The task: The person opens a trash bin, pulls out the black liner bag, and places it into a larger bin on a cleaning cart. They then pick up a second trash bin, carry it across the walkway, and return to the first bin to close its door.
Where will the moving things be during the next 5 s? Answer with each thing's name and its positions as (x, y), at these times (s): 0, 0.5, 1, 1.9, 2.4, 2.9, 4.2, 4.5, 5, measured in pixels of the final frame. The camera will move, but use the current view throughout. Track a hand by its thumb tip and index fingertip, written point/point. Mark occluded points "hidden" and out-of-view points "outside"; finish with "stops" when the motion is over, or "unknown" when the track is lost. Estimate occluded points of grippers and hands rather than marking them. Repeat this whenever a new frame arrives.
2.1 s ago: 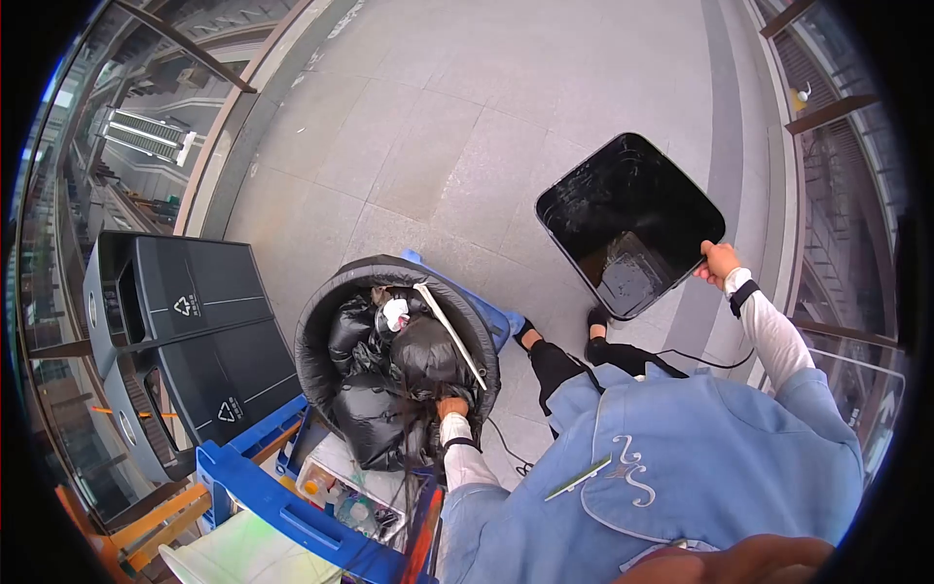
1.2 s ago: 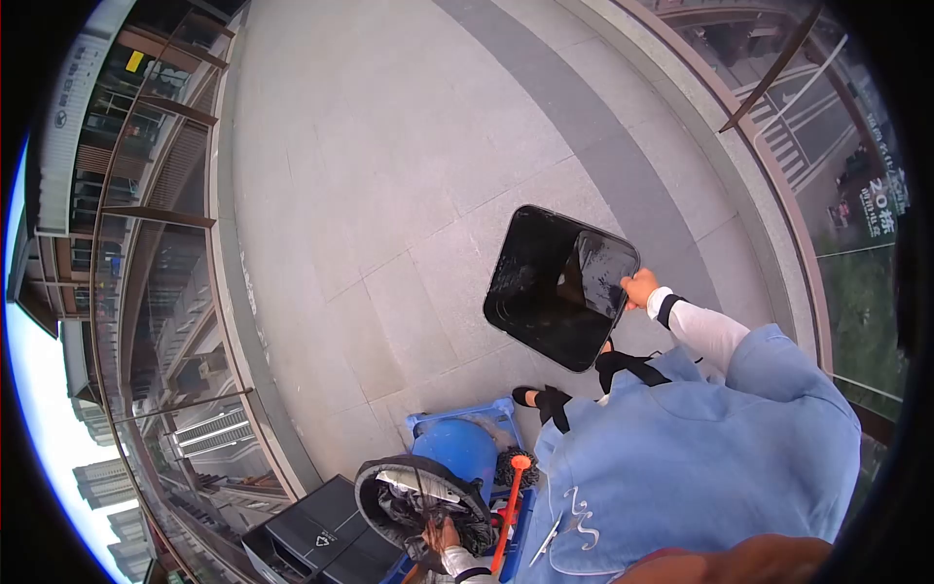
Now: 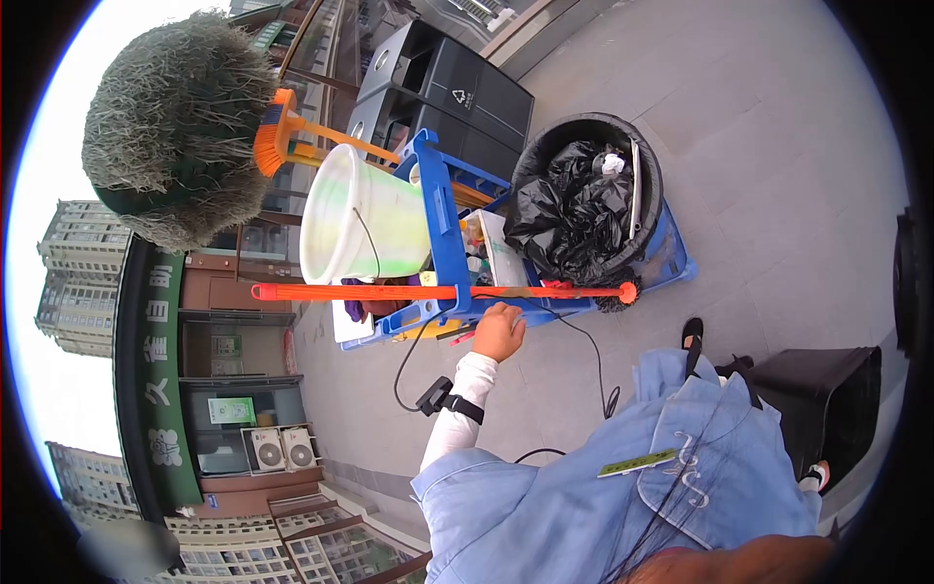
empty black plastic bin: (814, 409) (806, 417) (813, 410) (809, 387) (819, 392) (836, 378) (622, 460) (509, 472) (435, 458)
left hand: (526, 321)/(523, 310) (630, 212)/(627, 205) (593, 314)/(592, 310) (678, 353)/(670, 347) (576, 466)/(575, 472) (622, 515)/(624, 519) outside outside outside
right hand: (824, 470)/(819, 476) (799, 475)/(794, 481) (807, 470)/(803, 475) (813, 446)/(817, 436) (841, 436)/(844, 435) (862, 419)/(865, 414) (644, 474)/(650, 459) (521, 478)/(520, 466) (443, 457)/(441, 450)

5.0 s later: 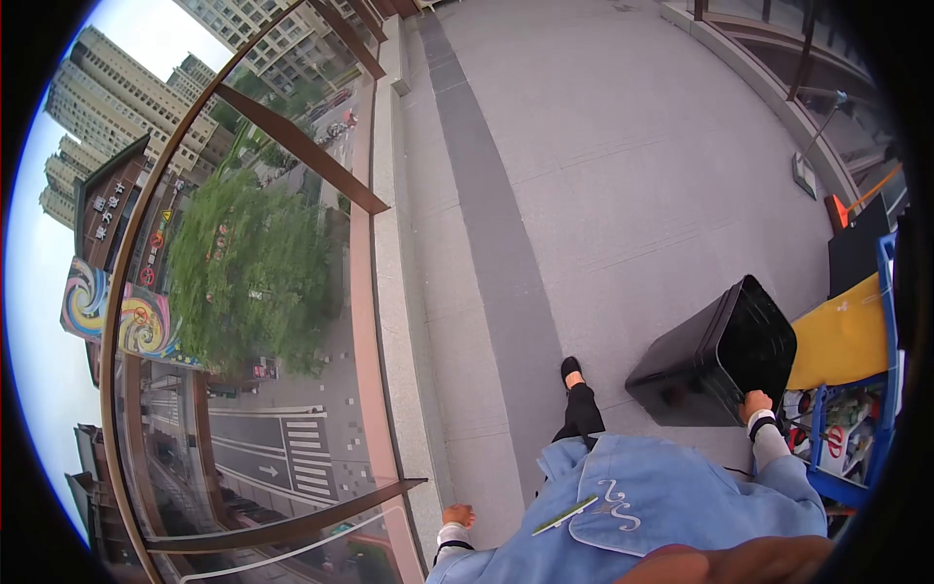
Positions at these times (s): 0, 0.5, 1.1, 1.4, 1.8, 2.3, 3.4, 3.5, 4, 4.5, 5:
empty black plastic bin: (715, 359) (690, 251) (581, 103) (541, 54) (506, 32) (478, 20) (443, 14) (441, 16) (437, 25) (441, 29) (451, 31)
left hand: (468, 505)/(471, 509) (429, 261)/(430, 266) (412, 224)/(415, 228) (389, 137)/(390, 139) (381, 103)/(381, 106) (381, 88)/(382, 90) (379, 41)/(379, 43) stops
right hand: (742, 407)/(750, 403) (715, 271)/(722, 268) (611, 100)/(616, 100) (562, 53)/(565, 55) (518, 24)/(520, 25) (488, 11)/(491, 12) (443, 14)/(446, 12) (442, 15)/(444, 14) (440, 22)/(441, 22) (444, 24)/(446, 24) (456, 21)/(457, 21)

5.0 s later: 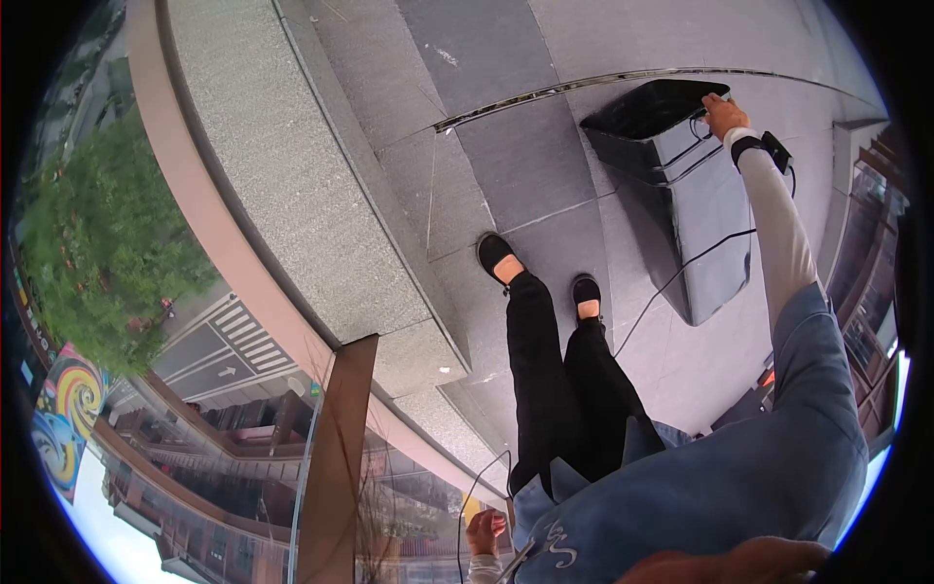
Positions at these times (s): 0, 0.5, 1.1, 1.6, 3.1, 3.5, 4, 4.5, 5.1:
empty black plastic bin: (674, 193) (686, 184) (673, 191) (661, 198) (772, 194) (767, 194) (736, 203) (686, 206) (668, 203)
left hand: (489, 512)/(495, 511) (489, 499)/(493, 498) (556, 493)/(558, 492) (580, 485)/(578, 486) (539, 463)/(533, 458) (547, 452)/(541, 448) (592, 435)/(580, 434) (594, 408)/(584, 413) (581, 393)/(572, 398)
right hand: (709, 119)/(703, 97) (711, 177)/(719, 165) (731, 308)/(732, 313) (723, 298)/(716, 301) (793, 288)/(784, 294) (788, 293)/(780, 300) (758, 307)/(750, 313) (724, 310)/(717, 315) (715, 310)/(708, 313)

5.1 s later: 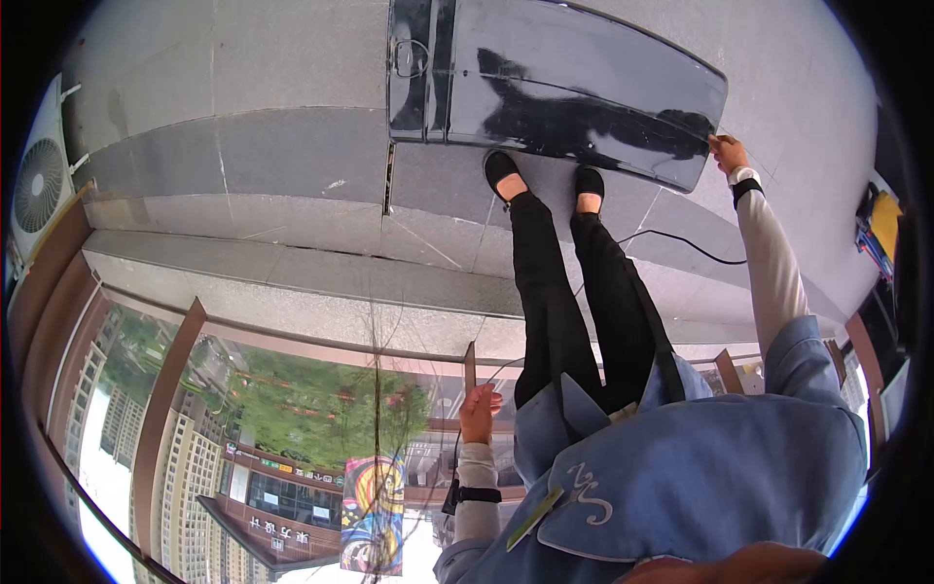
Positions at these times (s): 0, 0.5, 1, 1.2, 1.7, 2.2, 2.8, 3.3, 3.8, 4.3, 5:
empty black plastic bin: (555, 82) (511, 73) (422, 88) (458, 69) (569, 81) (576, 88) (527, 92) (515, 98) (691, 80) (794, 222) (825, 280)
right hand: (710, 134)/(708, 139) (721, 99)/(729, 112) (586, 57)/(611, 82) (627, 64)/(645, 86) (729, 135)/(730, 144) (721, 154)/(720, 156) (429, 52)/(465, 30) (453, 37)/(481, 14) (797, 108)/(804, 121) (830, 278)/(819, 286) (808, 339)/(805, 338)

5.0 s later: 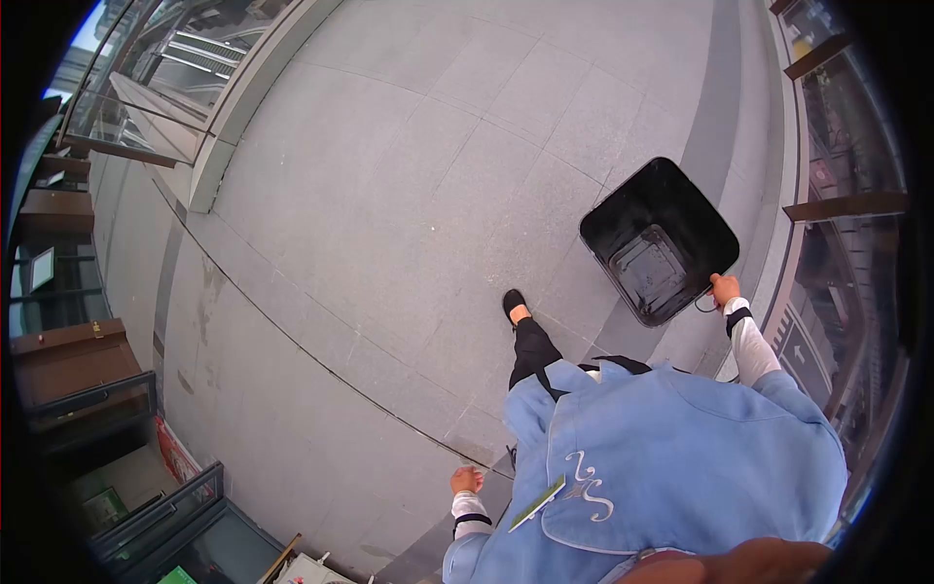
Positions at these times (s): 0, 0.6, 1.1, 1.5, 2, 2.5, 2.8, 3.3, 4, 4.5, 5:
empty black plastic bin: (658, 241) (696, 195) (682, 84) outside outside outside outside outside outside stops
left hand: (470, 463)/(472, 465) (412, 148)/(412, 153) (414, 54)/(415, 57) outside outside outside outside outside outside outside outside
right hand: (714, 280)/(710, 287) (735, 203)/(729, 206) (713, 88)/(711, 90) outside outside outside outside outside outside outside outside

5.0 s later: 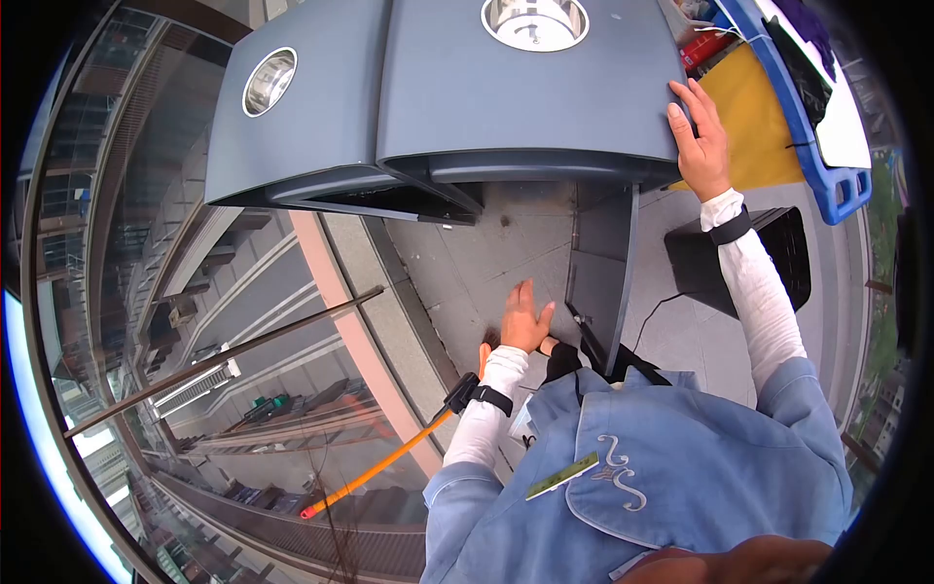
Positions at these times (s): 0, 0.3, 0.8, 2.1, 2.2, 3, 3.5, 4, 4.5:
gray bin cabinet door: (387, 209) (387, 209) (371, 232) (322, 278) stops
black bin with liner bag: hidden hidden hidden (372, 221) (373, 227) (385, 256) (388, 259) (386, 265) (379, 271)
left hand: (549, 307)/(529, 282) (438, 235)/(415, 209) (406, 260)/(395, 266) (387, 239)/(390, 244) (388, 251)/(393, 258) (391, 313)/(384, 312) (389, 320)/(399, 319) (393, 329)/(398, 333) (391, 342)/(389, 338)

